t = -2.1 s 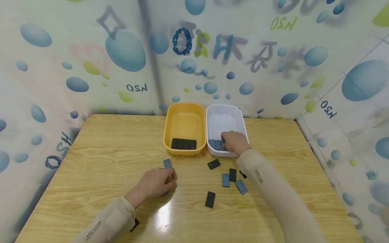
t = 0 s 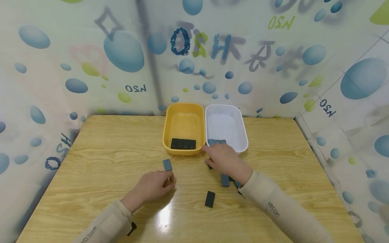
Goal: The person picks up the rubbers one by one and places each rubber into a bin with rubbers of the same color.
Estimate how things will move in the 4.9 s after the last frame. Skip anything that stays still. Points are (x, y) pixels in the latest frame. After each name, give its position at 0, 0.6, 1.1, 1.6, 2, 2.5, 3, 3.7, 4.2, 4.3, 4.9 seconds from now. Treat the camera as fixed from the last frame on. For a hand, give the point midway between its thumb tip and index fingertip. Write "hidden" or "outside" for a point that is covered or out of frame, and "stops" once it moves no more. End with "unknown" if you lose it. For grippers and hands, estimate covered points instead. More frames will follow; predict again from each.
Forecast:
blue rubber: (167, 165) (167, 165) (167, 165) (167, 165) (167, 165) (165, 166) (168, 171) (175, 174) (181, 172) (181, 172) (191, 167)
left hand: (170, 185) (162, 186) (154, 184) (152, 181) (152, 181) (151, 181) (152, 181) (154, 181) (156, 182) stops
right hand: (200, 158) (189, 169) (179, 168) (168, 167) (163, 169) (163, 168) (165, 171) (171, 175) (177, 174) (178, 173) (188, 169)

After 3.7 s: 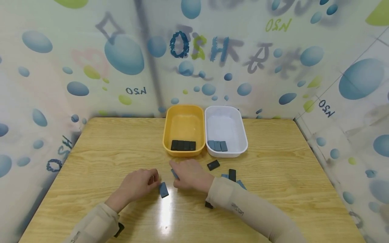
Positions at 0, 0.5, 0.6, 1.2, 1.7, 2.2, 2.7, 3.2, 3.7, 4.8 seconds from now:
blue rubber: (175, 175) (181, 173) (181, 173) (191, 168) (201, 164) (210, 159) (217, 151) (227, 138) (232, 136) (229, 144)
right hand: (172, 176) (177, 175) (178, 175) (188, 170) (197, 166) (206, 159) (213, 152) (223, 141) (229, 138) (228, 148)

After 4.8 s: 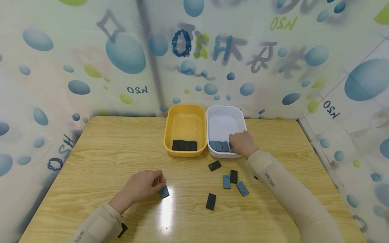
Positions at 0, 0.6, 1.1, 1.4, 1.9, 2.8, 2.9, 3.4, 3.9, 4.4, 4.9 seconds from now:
left hand: (159, 185) (160, 186) (160, 185) (160, 186) (161, 184) (162, 183) (163, 183) (175, 182) (191, 179) (203, 172) (211, 166)
right hand: (230, 148) (228, 149) (227, 148) (227, 148) (227, 143) (221, 147) (221, 149) (221, 159) (223, 166) (225, 174) (228, 176)

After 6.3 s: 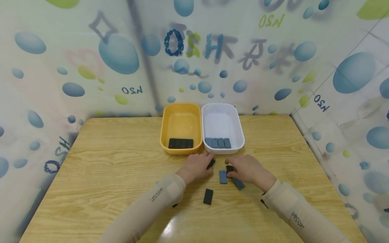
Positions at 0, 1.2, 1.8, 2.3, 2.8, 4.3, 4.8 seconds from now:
black rubber: (211, 164) (205, 167) (196, 162) (186, 153) (175, 135) hidden hidden
left hand: (209, 164) (204, 167) (194, 163) (186, 154) (175, 137) (170, 132) (171, 133)
right hand: (224, 170) (222, 170) (220, 171) (218, 172) stops

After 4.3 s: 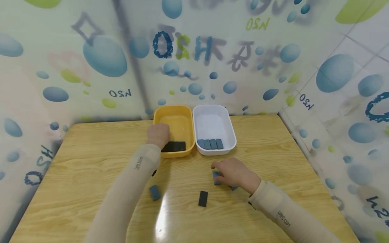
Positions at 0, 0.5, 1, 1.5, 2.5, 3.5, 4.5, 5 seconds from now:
left hand: (161, 135) (162, 137) (161, 133) (161, 131) (147, 148) (136, 157) stops
right hand: (210, 175) (209, 175) (209, 175) (208, 175) (200, 176) (158, 191) (150, 196) (152, 194)

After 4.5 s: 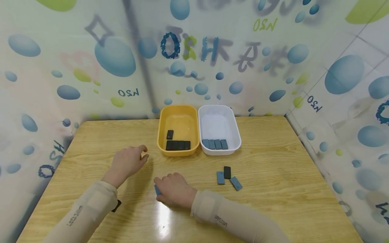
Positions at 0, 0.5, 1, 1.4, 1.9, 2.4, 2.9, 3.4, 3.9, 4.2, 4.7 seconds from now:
blue rubber: (157, 190) (159, 189) (164, 185) (172, 179) (181, 173) (190, 167) (198, 161) (205, 153) (209, 145) (210, 139) (209, 131)
left hand: (143, 154) (143, 154) (145, 155) (148, 156) (153, 159) (159, 162) (163, 165) (168, 168) (171, 170) (172, 171) (175, 172)
right hand: (154, 193) (157, 190) (161, 186) (168, 180) (177, 174) (185, 168) (193, 162) (200, 153) (204, 145) (207, 139) (205, 133)

